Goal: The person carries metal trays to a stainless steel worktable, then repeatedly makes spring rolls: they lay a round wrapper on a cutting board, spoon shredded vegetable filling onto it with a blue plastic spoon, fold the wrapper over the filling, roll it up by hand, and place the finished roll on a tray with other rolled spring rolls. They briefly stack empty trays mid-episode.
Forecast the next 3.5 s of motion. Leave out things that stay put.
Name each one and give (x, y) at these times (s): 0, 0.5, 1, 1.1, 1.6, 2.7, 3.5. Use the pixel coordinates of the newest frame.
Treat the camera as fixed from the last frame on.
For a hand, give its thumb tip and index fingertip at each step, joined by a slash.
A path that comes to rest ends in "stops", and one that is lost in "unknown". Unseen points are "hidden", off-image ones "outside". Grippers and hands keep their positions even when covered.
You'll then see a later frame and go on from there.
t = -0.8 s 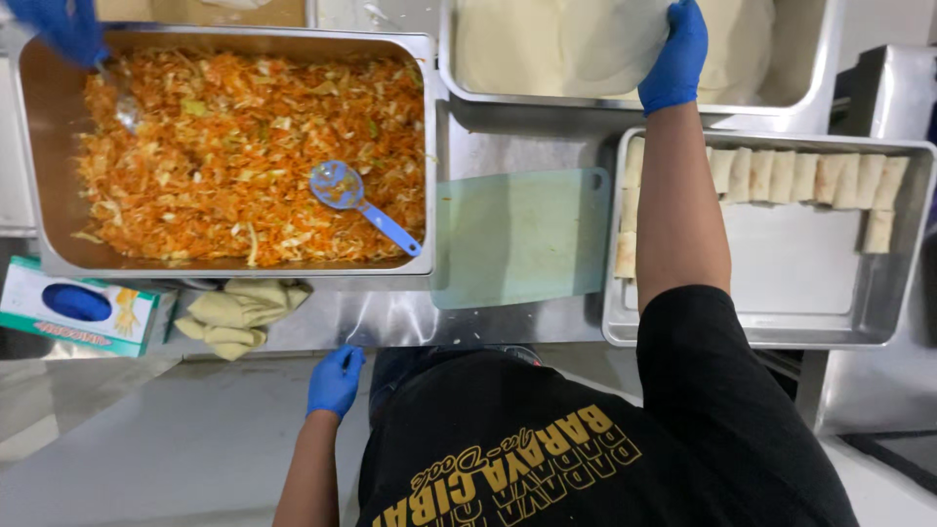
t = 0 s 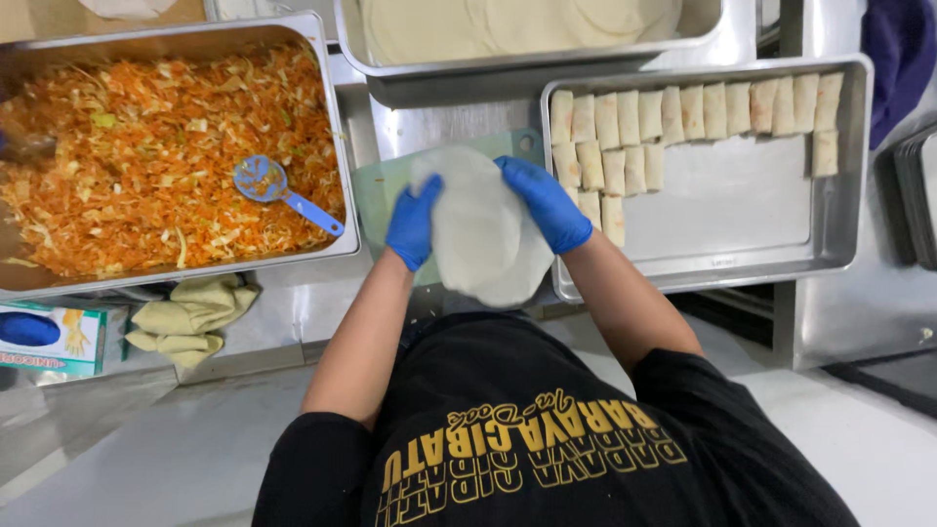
round white spring roll wrapper: (471, 220) (415, 210) (426, 246) (442, 246) (472, 208) (464, 217) (446, 198)
left hand: (435, 175)/(438, 166) (413, 229)/(405, 224) (427, 251)/(427, 248) (438, 251)/(439, 248) (450, 233)/(450, 223) (458, 274)/(436, 233) (357, 275)/(351, 267)

